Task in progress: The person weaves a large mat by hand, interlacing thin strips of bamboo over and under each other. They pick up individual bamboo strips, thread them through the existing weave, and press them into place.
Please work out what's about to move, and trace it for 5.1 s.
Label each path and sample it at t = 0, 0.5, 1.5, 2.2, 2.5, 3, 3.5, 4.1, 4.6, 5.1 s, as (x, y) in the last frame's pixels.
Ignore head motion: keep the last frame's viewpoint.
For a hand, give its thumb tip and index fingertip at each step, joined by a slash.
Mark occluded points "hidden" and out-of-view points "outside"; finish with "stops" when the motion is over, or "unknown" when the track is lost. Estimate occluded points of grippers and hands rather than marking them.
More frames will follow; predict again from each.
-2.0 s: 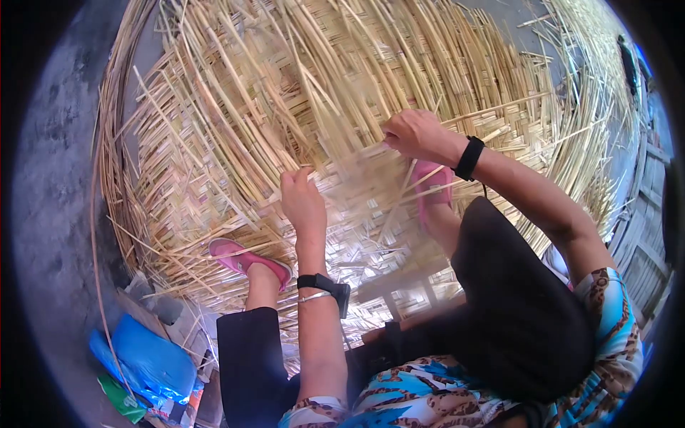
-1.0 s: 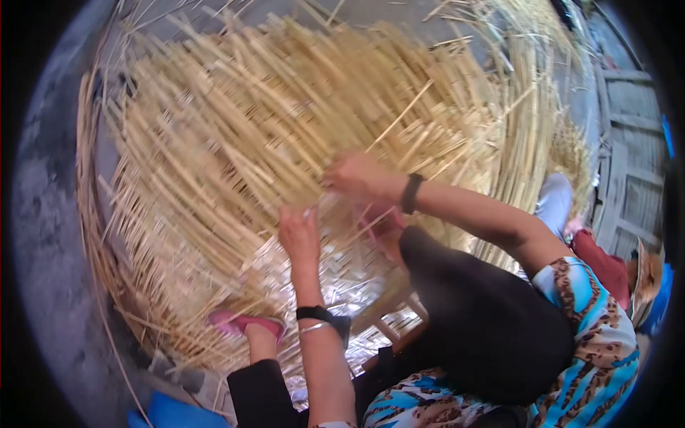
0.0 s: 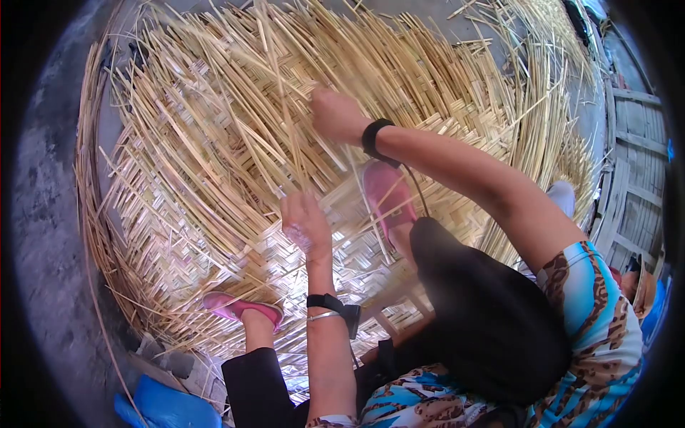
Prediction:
bunch of bamboo mat strands: (287, 118) (266, 132) (271, 125) (258, 144) (254, 134) (247, 145) (259, 146) (262, 141) hidden hidden
left hand: (310, 190)/(308, 204) (305, 193)/(304, 206) (337, 206)/(319, 188) (307, 217)/(301, 224) (307, 215)/(298, 221) (306, 217)/(296, 226) (307, 220)/(300, 226) (304, 215)/(296, 211) (322, 246)/(316, 242) (332, 259)/(328, 256)
right hand: (320, 114)/(320, 102) (330, 109)/(331, 118) (383, 141)/(385, 136) (388, 145)/(384, 141) (387, 143)/(380, 140) (383, 142)/(384, 141) (373, 21)/(370, 2) outside (485, 175)/(481, 167) (503, 173)/(502, 161)

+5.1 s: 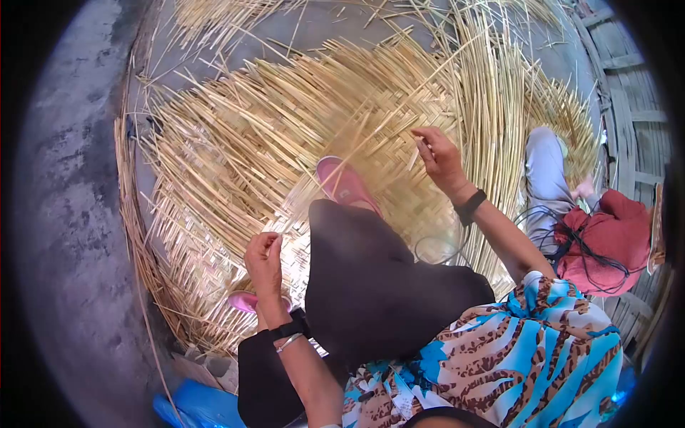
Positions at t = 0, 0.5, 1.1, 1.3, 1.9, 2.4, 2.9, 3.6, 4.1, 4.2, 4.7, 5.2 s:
left hand: (280, 239)/(278, 238) (326, 243)/(325, 241) (285, 196)/(294, 192) (270, 214)/(280, 211) (268, 221)/(264, 214) (270, 218)/(270, 215) (274, 221)/(264, 216) (307, 238)/(303, 230) (315, 248)/(307, 232) (358, 227)/(351, 209) (389, 150)/(386, 144) (325, 148)/(323, 140)
right hand: (420, 141)/(415, 131) (347, 154)/(343, 152) (238, 150)/(249, 153) (228, 169)/(236, 171) (254, 194)/(258, 193) (265, 200)/(264, 199) (263, 192)/(258, 182) (452, 183)/(445, 179) (529, 182)/(517, 182) (545, 171)/(534, 172) (520, 147)/(513, 154) (386, 91)/(385, 101)

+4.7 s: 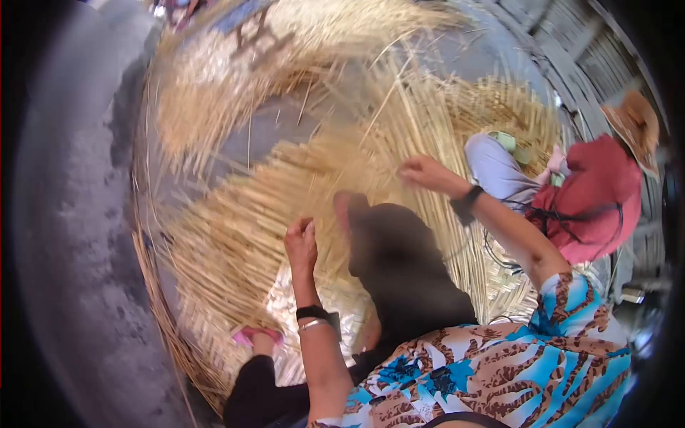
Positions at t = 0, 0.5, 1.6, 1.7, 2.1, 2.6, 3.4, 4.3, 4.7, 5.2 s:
long thin bamboo strip: (348, 166) (348, 166) (275, 225) (271, 233) (271, 236) (277, 232) (283, 219) (295, 204) stops
left hand: (309, 224)/(309, 220) (287, 234)/(285, 228) (281, 231)/(280, 235) (277, 235)/(278, 241) (276, 236)/(279, 243) (279, 237)/(281, 241) (288, 235)/(286, 230) (300, 215)/(298, 218) stops
right hand: (403, 176)/(405, 184) (311, 179)/(316, 185) (281, 209)/(284, 209) (280, 209)/(279, 205) (270, 208)/(270, 201) (274, 213)/(273, 209) (289, 209)/(286, 208) (294, 174)/(291, 172) (292, 193)/(290, 187) (291, 200)/(297, 195)

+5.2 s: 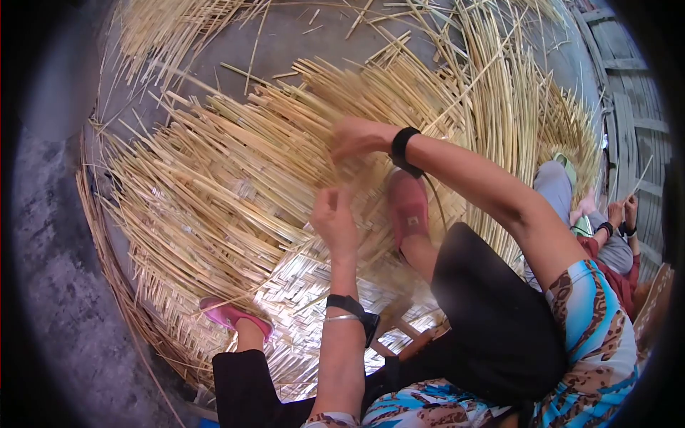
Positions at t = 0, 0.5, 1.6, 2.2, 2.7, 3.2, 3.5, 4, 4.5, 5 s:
long thin bamboo strip: (366, 178) (366, 177) (382, 162) (374, 147) (387, 145) (363, 242) (363, 242) (363, 242) (363, 242) (388, 161)
left hand: (346, 188)/(341, 196) (337, 185)/(340, 190) (368, 184)/(357, 163) (388, 179)/(376, 149) (375, 178)/(363, 148) (336, 174)/(325, 149) outside/(228, 421) unknown
right hand: (333, 160)/(340, 150) (345, 163)/(347, 157) (383, 135)/(383, 135) (383, 139)/(389, 136) (386, 125)/(384, 123) (419, 129)/(414, 113) (510, 301)/(502, 299) (487, 359)/(487, 357) (495, 347)/(494, 344) (521, 303)/(522, 305)

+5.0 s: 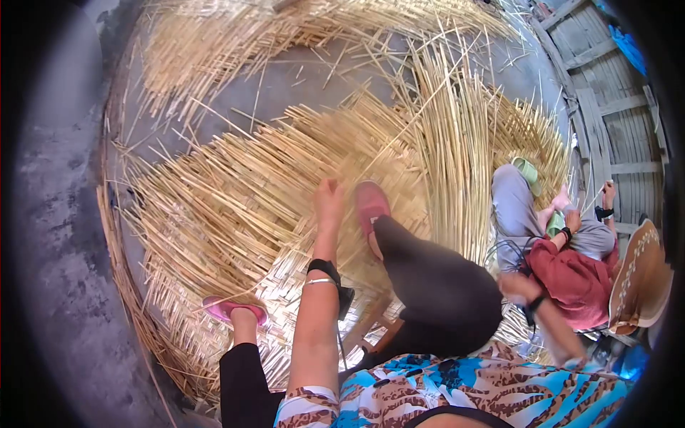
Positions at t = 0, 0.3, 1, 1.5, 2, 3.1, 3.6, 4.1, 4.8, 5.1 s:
long thin bamboo strip: (353, 177) (352, 180) (356, 170) (354, 164) (352, 164) (371, 176) (418, 128) hidden hidden hidden
left hand: (340, 184)/(335, 181) (332, 181)/(326, 171) (348, 181)/(340, 163) (349, 175)/(343, 159) (346, 170)/(344, 168) (330, 219)/(327, 218) (231, 289)/(225, 271) unknown
right hand: (490, 290)/(492, 292) (362, 129)/(356, 118) (335, 139)/(334, 127) (340, 151)/(338, 144) (343, 156)/(339, 151) (380, 169)/(378, 165) (417, 122)/(420, 119) unknown

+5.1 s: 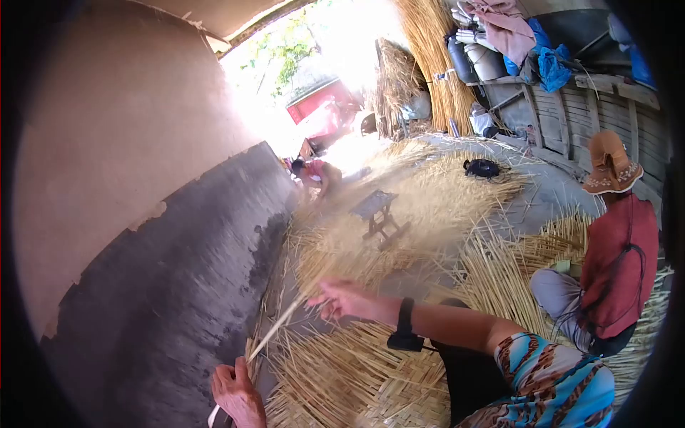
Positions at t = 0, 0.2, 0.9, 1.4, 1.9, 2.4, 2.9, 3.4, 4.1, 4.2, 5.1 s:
long thin bamboo strip: (305, 295) (330, 300) (334, 336) (337, 321) (338, 321) (337, 320) (334, 324) (331, 322) (343, 312) (345, 310) (338, 329)
left hand: (243, 374)/(242, 363) (258, 373)/(260, 362) (311, 368)/(312, 363) (315, 365)/(317, 364) (312, 357)/(311, 355) (317, 357)/(317, 359) (317, 357)/(318, 361) (307, 352)/(305, 351) (317, 356)/(314, 359) (318, 357)/(315, 363) (311, 355)/(301, 351)
right hand: (321, 290)/(313, 289) (335, 276)/(328, 284) (328, 326)/(326, 337) (333, 320)/(333, 327) (337, 314)/(340, 324) (334, 315)/(337, 321) (330, 326)/(337, 334) (331, 321)/(334, 329) (337, 311)/(340, 318) (340, 305)/(341, 312) (334, 328)/(330, 329)

